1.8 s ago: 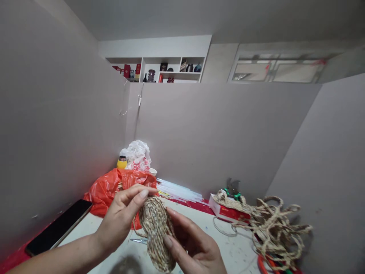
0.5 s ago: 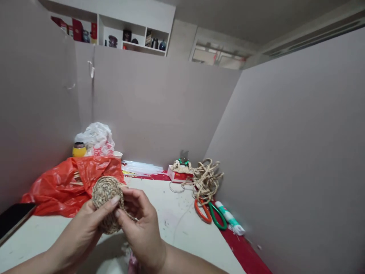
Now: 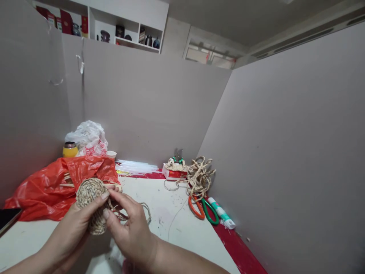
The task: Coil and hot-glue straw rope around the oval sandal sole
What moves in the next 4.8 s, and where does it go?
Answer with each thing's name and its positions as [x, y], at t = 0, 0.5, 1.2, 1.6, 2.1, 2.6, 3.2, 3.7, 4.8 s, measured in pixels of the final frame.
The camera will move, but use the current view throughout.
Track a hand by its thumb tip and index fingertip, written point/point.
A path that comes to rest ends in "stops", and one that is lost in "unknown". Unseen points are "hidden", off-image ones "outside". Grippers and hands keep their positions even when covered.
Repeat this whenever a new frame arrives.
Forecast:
oval coiled straw sole with rope tail: [93, 205] [95, 200] [104, 221] [104, 225] [105, 226] [103, 229] [101, 241] [107, 259] [126, 243]
finished straw sandal with straps: [176, 165] [176, 165] [174, 155] [152, 155] [153, 156] [173, 166] stops
left hand: [108, 193]/[110, 183] [112, 196]/[113, 199] [118, 222]/[122, 211] [118, 222]/[123, 214] [119, 224]/[125, 214] [115, 230]/[123, 211] [109, 221]/[119, 215] [114, 248]/[129, 243] [115, 240]/[130, 227]
right hand: [106, 214]/[107, 189] [171, 166]/[172, 166] [180, 157]/[181, 156] [162, 154]/[162, 153] [162, 154]/[161, 153] [181, 161]/[180, 161] [113, 191]/[117, 197] [108, 235]/[108, 236] [124, 212]/[116, 222]

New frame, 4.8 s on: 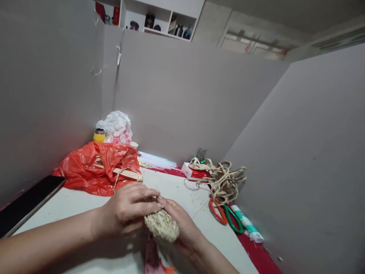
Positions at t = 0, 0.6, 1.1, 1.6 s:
oval coiled straw sole with rope tail: [161, 223] [146, 193] [149, 199] [146, 199]
left hand: [150, 219]/[166, 211] [150, 189]/[157, 189] [153, 198]/[158, 193] [152, 198]/[154, 194]
right hand: [158, 196]/[149, 203] [164, 194]/[161, 192] [164, 208]/[161, 194] [163, 199]/[159, 192]

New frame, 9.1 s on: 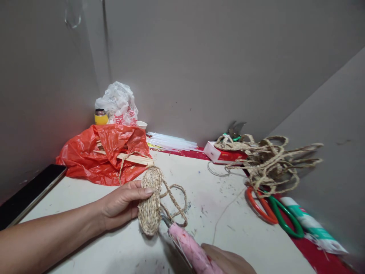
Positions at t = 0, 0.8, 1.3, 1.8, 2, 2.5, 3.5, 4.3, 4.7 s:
oval coiled straw sole with rope tail: [150, 201] [143, 200] [145, 212] [145, 208] [145, 209] [150, 204] [153, 212] [150, 217] [146, 210]
left hand: [154, 194]/[162, 195] [149, 192]/[146, 198] [150, 207]/[163, 204] [151, 204]/[159, 202] [153, 204]/[158, 203] [158, 203]/[162, 201] [161, 212]/[164, 209] [163, 217]/[161, 210] [157, 208]/[160, 204]

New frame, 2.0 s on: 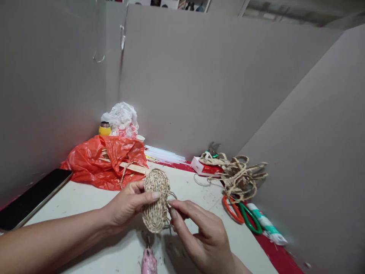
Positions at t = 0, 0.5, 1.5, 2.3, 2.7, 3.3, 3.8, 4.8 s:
oval coiled straw sole with rope tail: [156, 200] [158, 197] [160, 204] [158, 207] [155, 202] [155, 200] [155, 203] [157, 207]
left hand: [161, 196]/[164, 196] [164, 196]/[166, 196] [166, 203]/[167, 202] [168, 206]/[165, 203] [164, 200]/[164, 199] [162, 198]/[161, 197] [163, 202]/[160, 200] [166, 205]/[168, 204]
right hand: [175, 214]/[168, 208] [174, 208]/[169, 206] [173, 209]/[172, 214] [167, 204]/[169, 214] [169, 204]/[167, 207] [172, 220]/[169, 220] [167, 223]/[164, 224] [171, 206]/[170, 209]

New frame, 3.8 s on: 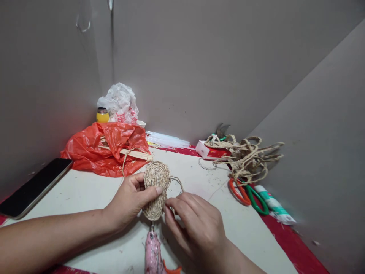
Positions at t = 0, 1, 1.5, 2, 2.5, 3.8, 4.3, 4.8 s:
oval coiled straw sole with rope tail: [156, 190] [157, 194] [157, 199] [156, 192] [151, 181] hidden [163, 174] [152, 178]
left hand: [164, 189]/[161, 187] [167, 192]/[169, 190] [168, 193]/[171, 194] [164, 184]/[171, 183] [155, 172]/[156, 174] [149, 172]/[152, 179] [153, 171]/[155, 179] [160, 184]/[162, 189]
right hand: [169, 209]/[165, 211] [173, 193]/[171, 196] [173, 194]/[171, 198] [186, 181]/[178, 190] [158, 207]/[157, 196] unknown

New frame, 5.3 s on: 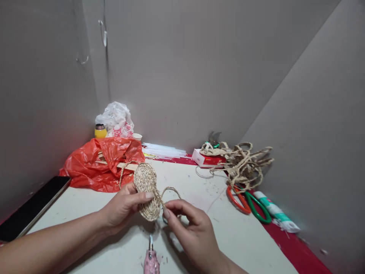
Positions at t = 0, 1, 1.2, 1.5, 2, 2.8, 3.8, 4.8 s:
oval coiled straw sole with rope tail: [147, 192] [148, 193] [148, 194] [148, 195] [148, 195] [145, 199] [141, 195] [132, 175]
left hand: [154, 195]/[157, 190] [156, 194]/[161, 196] [156, 194]/[162, 197] [157, 195]/[162, 194] [158, 198]/[161, 197] [156, 197]/[155, 196] [152, 193]/[149, 198] [147, 182]/[144, 184]
right hand: [166, 210]/[163, 213] [166, 216]/[162, 213] [165, 214]/[162, 217] [167, 214]/[164, 218] [169, 217]/[167, 223] [164, 225]/[161, 229] [152, 218]/[159, 219] outside/[172, 273]

